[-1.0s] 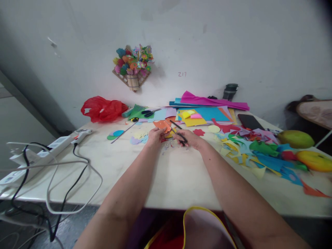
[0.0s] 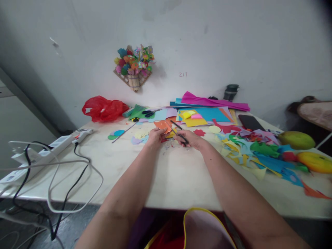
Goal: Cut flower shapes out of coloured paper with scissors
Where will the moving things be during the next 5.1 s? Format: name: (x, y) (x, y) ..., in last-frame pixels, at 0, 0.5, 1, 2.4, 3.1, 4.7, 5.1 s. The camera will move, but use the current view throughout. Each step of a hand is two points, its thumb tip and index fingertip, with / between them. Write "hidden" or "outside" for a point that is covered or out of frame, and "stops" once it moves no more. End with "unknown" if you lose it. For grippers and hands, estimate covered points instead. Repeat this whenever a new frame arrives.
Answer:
black-handled scissors: (179, 136) (180, 136) (180, 136) (180, 135) (180, 135) hidden (186, 127)
orange paper flower: (164, 126) (164, 126) (165, 127) (167, 131) (170, 132) (172, 134) (172, 136)
left hand: (168, 129)/(166, 128) (167, 129)/(165, 128) (167, 129)/(164, 128) (168, 131)/(169, 129) (170, 131)/(172, 130) (172, 134)/(168, 135) (173, 136)/(170, 136)

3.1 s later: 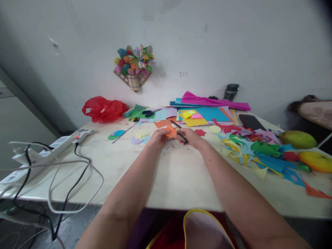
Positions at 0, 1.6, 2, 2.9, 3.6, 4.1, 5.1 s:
black-handled scissors: (180, 135) hidden (187, 127) (186, 126) (185, 132) (184, 131) (180, 141)
left hand: (170, 131)/(172, 130) (173, 134)/(169, 135) (174, 136)/(171, 136) (173, 133)/(169, 133) (171, 134)/(168, 133) (174, 133)/(171, 134) (178, 132)/(172, 137)

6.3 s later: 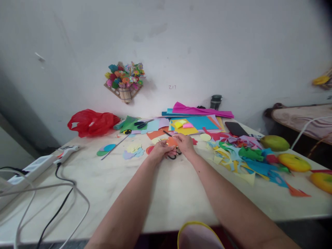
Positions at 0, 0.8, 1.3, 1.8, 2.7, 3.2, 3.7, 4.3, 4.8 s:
black-handled scissors: (174, 154) (174, 154) (174, 154) (174, 154) (174, 154) (174, 154) (171, 150) (173, 142) (172, 143)
orange paper flower: (172, 142) (173, 139) (173, 142) (188, 144) (192, 143) stops
pale yellow paper flower: hidden hidden hidden (168, 140) (169, 145) (167, 140) (161, 137) (158, 135) (158, 135)
left hand: (177, 147)/(171, 144) (177, 144)/(173, 144) (178, 149)/(173, 148) (173, 144)/(172, 145) (169, 140)/(166, 144) (171, 142)/(168, 142) (164, 137)/(163, 139) (160, 137)/(159, 137) (161, 136)/(160, 136)
right hand: (174, 137)/(172, 138) (175, 135)/(173, 136) (176, 135)/(173, 138) (192, 136)/(192, 137) (171, 143)/(173, 145) (171, 138)/(174, 144) (173, 153)/(173, 145) (174, 146)/(171, 140) (167, 139)/(170, 142)

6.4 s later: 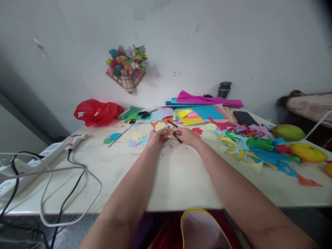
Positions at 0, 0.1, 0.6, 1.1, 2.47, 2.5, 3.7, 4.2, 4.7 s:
pale yellow paper flower: (161, 127) (161, 127) (161, 127) (162, 127) (162, 127) (162, 127) (164, 130) stops

